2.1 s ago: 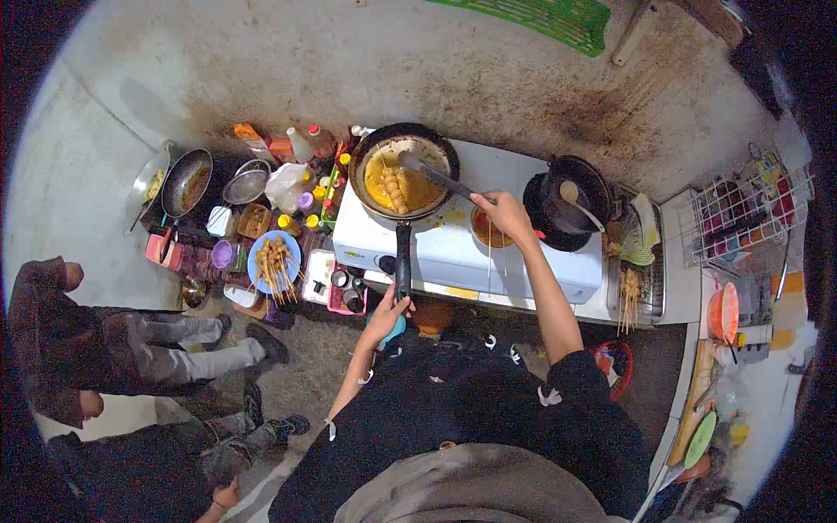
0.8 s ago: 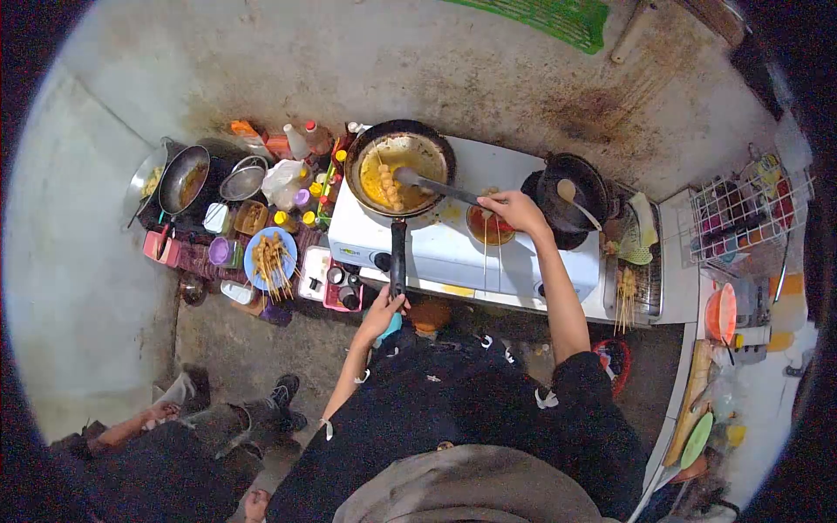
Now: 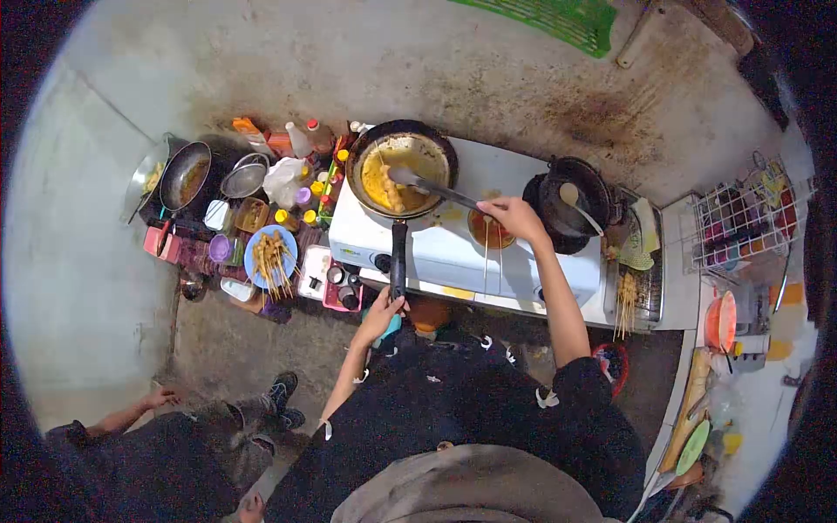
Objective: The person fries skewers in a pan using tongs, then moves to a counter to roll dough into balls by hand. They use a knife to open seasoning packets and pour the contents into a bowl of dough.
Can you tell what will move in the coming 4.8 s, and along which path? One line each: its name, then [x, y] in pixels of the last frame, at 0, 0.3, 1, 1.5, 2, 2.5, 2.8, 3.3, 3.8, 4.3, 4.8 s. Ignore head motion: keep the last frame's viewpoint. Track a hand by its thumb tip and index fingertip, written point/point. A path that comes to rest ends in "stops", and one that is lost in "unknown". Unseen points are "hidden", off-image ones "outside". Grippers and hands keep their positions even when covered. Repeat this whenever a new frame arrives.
black tongs with metal tips: [447, 194] [444, 200] [446, 179] [444, 172] [441, 177] [442, 182] [445, 181] [448, 188] [446, 191] [445, 182] [442, 180]
left hand: [403, 297]/[403, 292] [404, 296]/[403, 291] [404, 292]/[403, 290] [409, 283]/[400, 266] stops
right hand: [484, 203]/[491, 205] [474, 215]/[480, 215] [474, 203]/[479, 211] [470, 192]/[480, 192] [472, 199]/[480, 209] [474, 199]/[486, 213] [478, 199]/[487, 212] [484, 203]/[494, 213] [482, 204]/[489, 213] [478, 197]/[488, 209] [473, 196]/[482, 209]

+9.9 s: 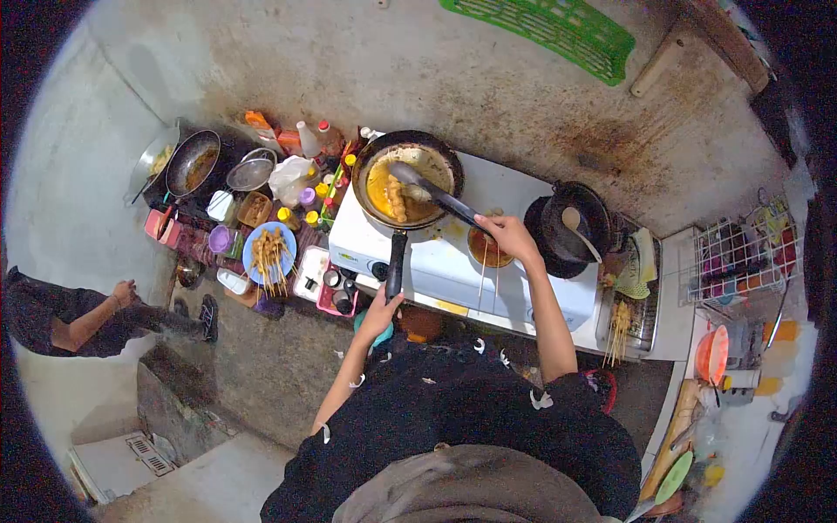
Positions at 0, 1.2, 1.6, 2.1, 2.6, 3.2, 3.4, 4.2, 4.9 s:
black tongs with metal tips: [449, 203] [447, 194] [448, 184] [443, 183] [459, 192] [464, 200] [465, 201] [474, 208] [489, 222]
right hand: [479, 219]/[488, 234] [477, 209]/[485, 215] [471, 205]/[477, 213] [467, 206]/[474, 210] [472, 214]/[487, 212] [477, 221]/[490, 210] [479, 221]/[491, 213] [486, 234]/[498, 225] [502, 248]/[514, 235]

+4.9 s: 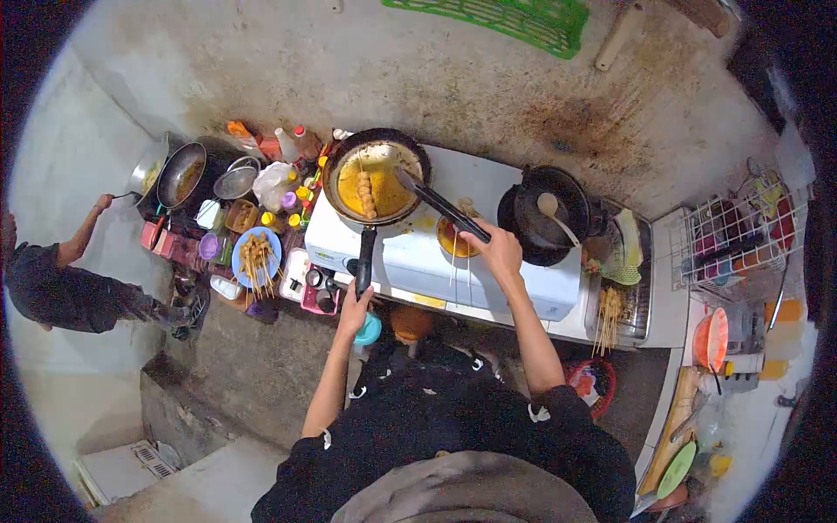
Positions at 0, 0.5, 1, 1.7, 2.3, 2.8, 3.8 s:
black tongs with metal tips: [450, 211] [448, 211] [394, 163] [381, 155] [382, 154] [395, 142] [383, 177]
skewer of meatballs: [366, 195] [366, 195] [366, 195] [360, 191] [372, 184] [359, 165] [366, 196]
left hand: [372, 287]/[361, 276] [373, 288]/[366, 282] [372, 296]/[370, 281] [367, 297]/[369, 285] stops
right hand: [464, 236]/[478, 223] [464, 236]/[476, 223] [393, 178]/[413, 168] [384, 167]/[406, 152] [386, 168]/[402, 152] [398, 161]/[420, 146] [389, 190]/[412, 180]

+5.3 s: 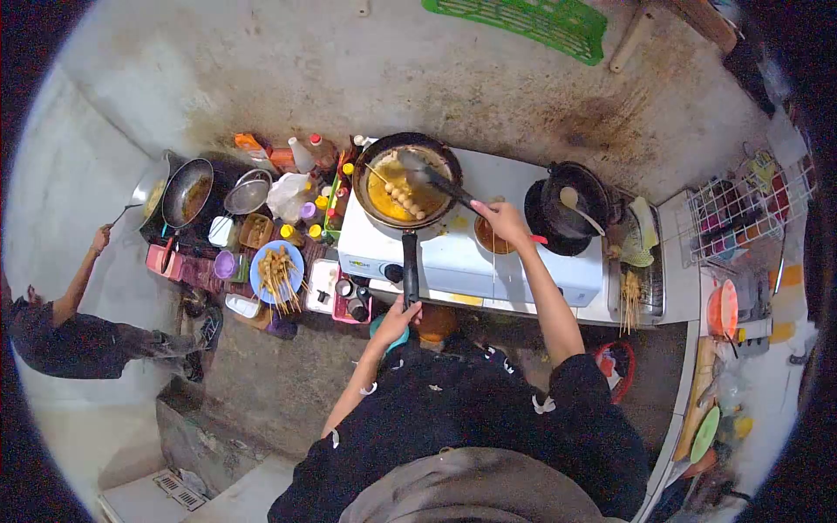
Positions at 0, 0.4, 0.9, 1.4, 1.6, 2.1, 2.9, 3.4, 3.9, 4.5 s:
right hand: [473, 206]/[482, 222] [473, 204]/[485, 214] [471, 204]/[480, 209] [479, 208]/[491, 222] [485, 208]/[495, 221] [485, 207]/[496, 221] [467, 201]/[474, 203] stops

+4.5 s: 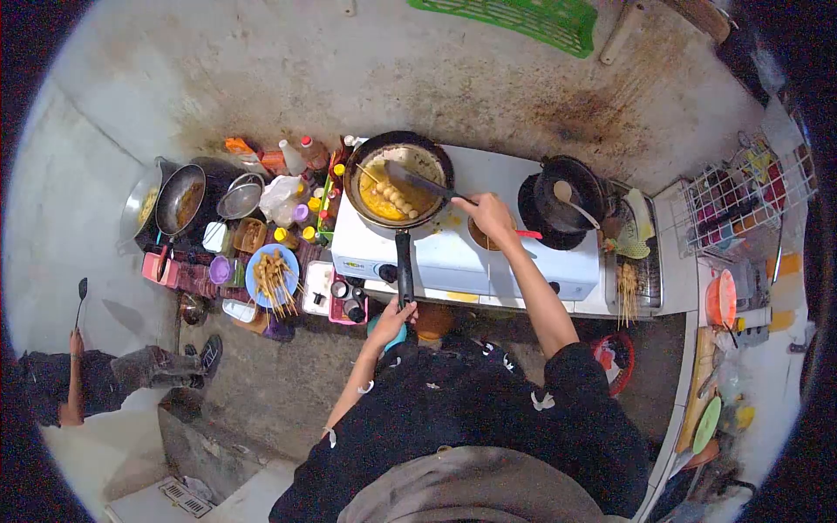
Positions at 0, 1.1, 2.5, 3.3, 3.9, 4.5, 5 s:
black tongs with metal tips: [438, 191] [446, 199] [448, 189] [440, 188] [432, 192] [448, 184] [459, 190]
right hand: [456, 199]/[468, 204] [475, 211]/[482, 212] [471, 206]/[477, 214] [463, 203]/[472, 213] [458, 201]/[467, 206] [473, 200]/[479, 205] [486, 202]/[494, 211]

